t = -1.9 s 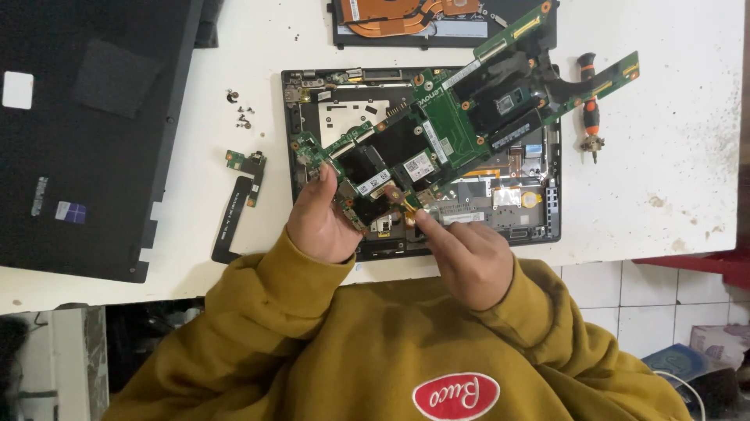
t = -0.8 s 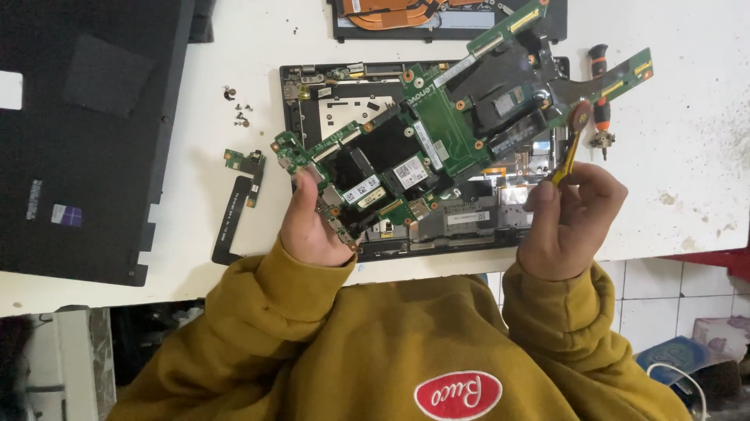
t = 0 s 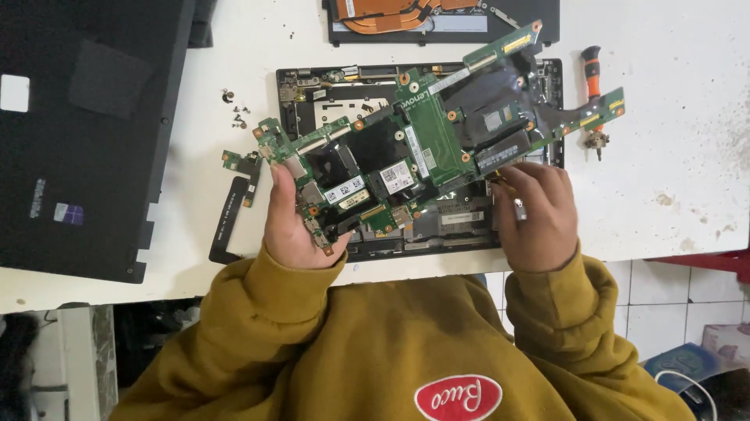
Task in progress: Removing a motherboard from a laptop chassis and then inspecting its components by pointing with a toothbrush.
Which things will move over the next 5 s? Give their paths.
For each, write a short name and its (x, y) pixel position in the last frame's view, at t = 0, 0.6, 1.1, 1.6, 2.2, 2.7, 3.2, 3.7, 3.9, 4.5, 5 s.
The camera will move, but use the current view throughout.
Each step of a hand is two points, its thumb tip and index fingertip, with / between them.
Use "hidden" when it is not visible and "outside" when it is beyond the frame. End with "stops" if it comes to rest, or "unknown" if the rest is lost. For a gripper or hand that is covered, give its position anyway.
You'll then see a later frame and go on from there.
green laptop motherboard: (434, 143) (463, 137) (456, 148) (448, 143) (445, 144) (442, 140) (443, 142) (446, 143) (453, 146) (462, 147) (454, 144)
yellow toothbrush: (498, 177) hidden hidden (540, 202) stops
small wireless card with white label: (396, 177) (412, 141) (407, 146) (400, 142) (417, 161) (425, 173) (429, 176) (430, 181) (434, 182) (434, 179) (436, 173)
left hand: (271, 172)/(336, 133) (378, 219)/(374, 154) (390, 197)/(378, 152) (379, 182)/(370, 153) (409, 190)/(391, 192) (417, 197)/(406, 179) (419, 202)/(388, 218) (420, 204)/(389, 220) (418, 208)/(398, 210) (421, 209)/(407, 196) (421, 200)/(410, 187)
right hand: (497, 180)/(500, 168) (527, 212)/(494, 206) (486, 240)/(472, 223) (479, 251)/(462, 270) (440, 179)/(447, 151) (442, 186)/(448, 156) (441, 190)/(452, 162) (444, 199)/(452, 165) (445, 192)/(458, 170) (458, 196)/(477, 166) (449, 195)/(455, 161)

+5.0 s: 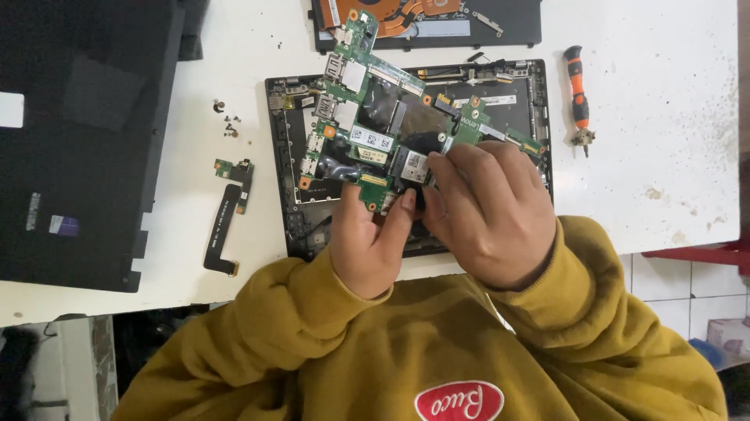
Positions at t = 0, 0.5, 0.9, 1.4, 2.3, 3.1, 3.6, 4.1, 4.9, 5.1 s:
green laptop motherboard: (436, 140) (433, 140) (431, 143) (423, 140) (395, 138) (300, 129) (298, 120) (404, 181) (413, 186) (410, 195)
yellow toothbrush: (520, 193) (520, 193) (520, 193) (520, 193) (520, 193) (520, 193) (556, 154) (415, 203) (418, 207) (421, 201)
small wireless card with white label: (415, 167) (420, 170) (440, 179) (448, 158) (461, 156) (500, 128) stops
left hand: (405, 196)/(395, 184) (409, 197)/(379, 216) (408, 201)/(373, 221) (384, 181)/(367, 155) (343, 188)/(324, 160) (249, 196)/(211, 164) (257, 188)/(228, 162) (341, 199)/(344, 188) (357, 191)/(366, 191) (354, 195)/(362, 197)
right hand: (430, 188)/(434, 156) (427, 175)/(442, 159) (460, 154)/(456, 153) (490, 122)/(464, 106) (464, 154)/(471, 142) (504, 143)/(510, 134) (527, 166)/(539, 162) (435, 208)/(427, 184) (438, 218)/(432, 191) (445, 207)/(435, 182)

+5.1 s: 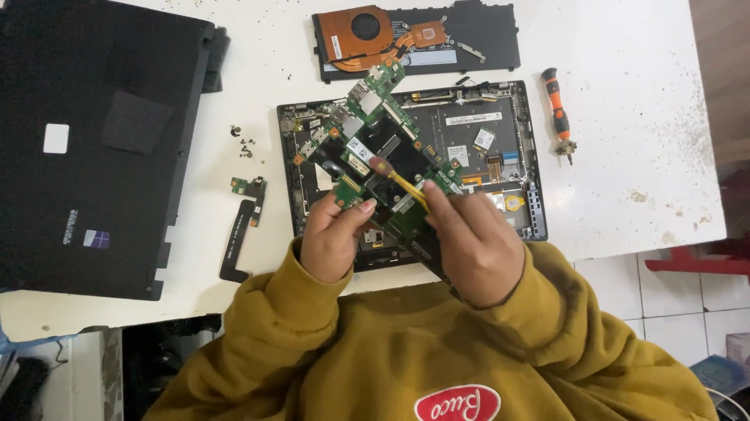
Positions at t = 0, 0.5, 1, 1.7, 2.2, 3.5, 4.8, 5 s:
green laptop motherboard: (408, 205) (407, 209) (409, 201) (350, 150) (405, 163) (386, 144) (393, 172) (388, 174)
yellow toothbrush: (412, 191) (413, 193) (439, 171) (484, 176) (492, 186) (440, 176) (455, 157) (454, 161)
left hand: (357, 207)/(364, 208) (363, 203)/(372, 201) (356, 209)/(364, 205) (294, 196)/(288, 178) (357, 250)/(355, 261) (320, 212)/(317, 201) (315, 228)/(320, 205) (301, 230)/(307, 215)
right hand: (438, 209)/(428, 186) (439, 210)/(431, 186) (460, 191)/(454, 165) (497, 198)/(492, 171) (502, 200)/(488, 182) (460, 201)/(449, 177) (478, 194)/(460, 162) (477, 198)/(463, 169)

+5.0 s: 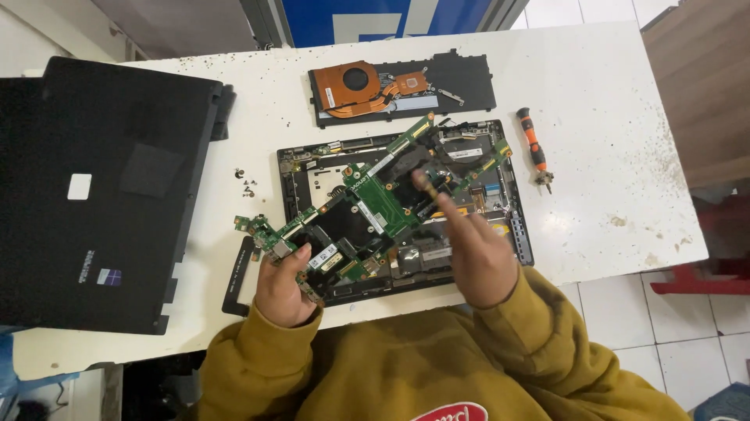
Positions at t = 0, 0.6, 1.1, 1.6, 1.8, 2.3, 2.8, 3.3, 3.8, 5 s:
green laptop motherboard: (380, 207) (375, 226) (335, 164) (316, 165) (333, 173) (333, 181) (331, 182) (340, 188) (291, 167) (387, 252)
yellow toothbrush: (436, 195) (541, 183) (497, 218) (430, 234) (436, 216) (446, 209) (437, 219) (435, 215) (424, 240) (489, 204)
left hand: (298, 263)/(304, 249) (272, 246)/(292, 218) (326, 227)/(303, 197) (305, 219)/(281, 193) (317, 223)/(301, 205) (312, 226)/(298, 221) (301, 227)/(290, 207) (312, 232)/(302, 210) (294, 220)/(263, 198) (334, 214)/(349, 188)
right hand: (459, 228)/(443, 202) (520, 189)/(527, 155) (471, 224)/(475, 200) (444, 247)/(432, 218) (448, 227)/(439, 202) (458, 225)/(451, 197) (453, 234)/(443, 204) (452, 232)/(443, 202) (439, 254)/(432, 221) (489, 208)/(489, 173)

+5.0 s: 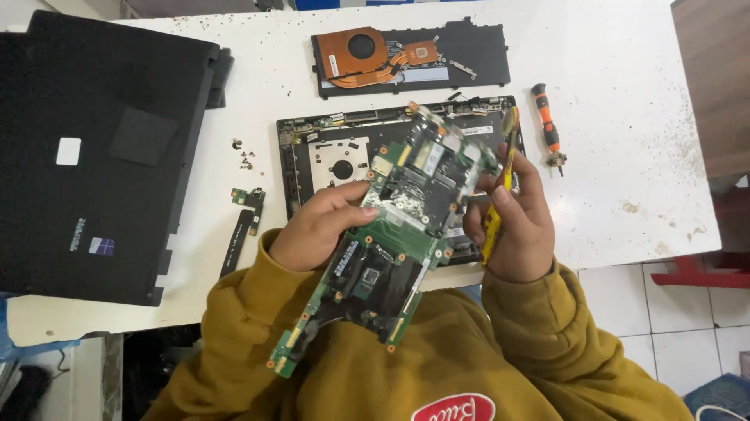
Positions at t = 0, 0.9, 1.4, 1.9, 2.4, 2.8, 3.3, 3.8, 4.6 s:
green laptop motherboard: (393, 234) (418, 175) (416, 172) (420, 173) (433, 186) (432, 179) (420, 171) (417, 169) (406, 178)
yellow toothbrush: (503, 187) (549, 194) (542, 208) (542, 210) (558, 220) (551, 218) (540, 214) (536, 210) (529, 212)
left hand: (338, 193)/(355, 166) (221, 191)/(316, 141) (304, 171)/(313, 153) (310, 174)/(313, 181) (343, 207)/(338, 187) (353, 206)/(340, 177) (346, 203)/(336, 170) (341, 202)/(332, 169) (337, 210)/(334, 183)
right hand: (502, 191)/(505, 153) (528, 181)/(539, 164) (521, 200)/(534, 177) (518, 206)/(534, 183) (536, 219)/(546, 197) (528, 213)/(540, 191) (519, 209)/(531, 187) (514, 207)/(526, 184) (506, 212)/(512, 187)

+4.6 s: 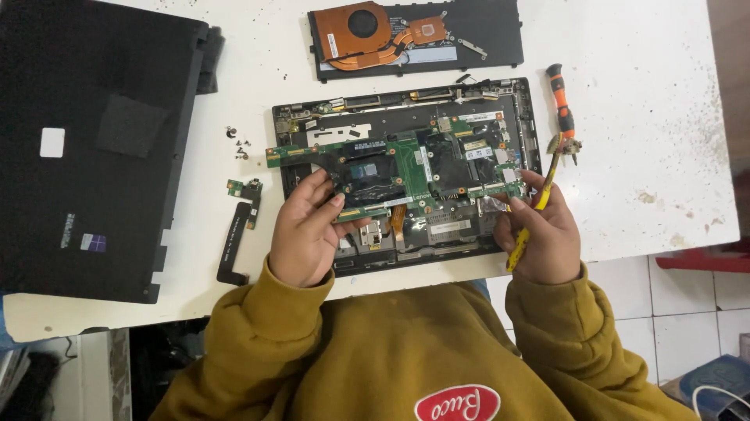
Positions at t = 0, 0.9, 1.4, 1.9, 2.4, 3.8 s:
green laptop motherboard: (410, 167) (403, 158) (388, 155) (389, 154) (449, 172) (398, 190)
yellow toothbrush: (540, 203) (525, 197) (491, 181) (482, 186) (605, 177) (498, 184)
left hand: (337, 202)/(334, 172) (325, 202)/(318, 170) (310, 203)/(302, 170) (310, 209)/(302, 173) (358, 211)/(348, 172) (333, 225)/(332, 205)
right hand: (516, 204)/(523, 177) (513, 207)/(524, 166) (497, 203)/(499, 165) (496, 207)/(486, 170) (601, 180)/(605, 149) (506, 207)/(511, 169)

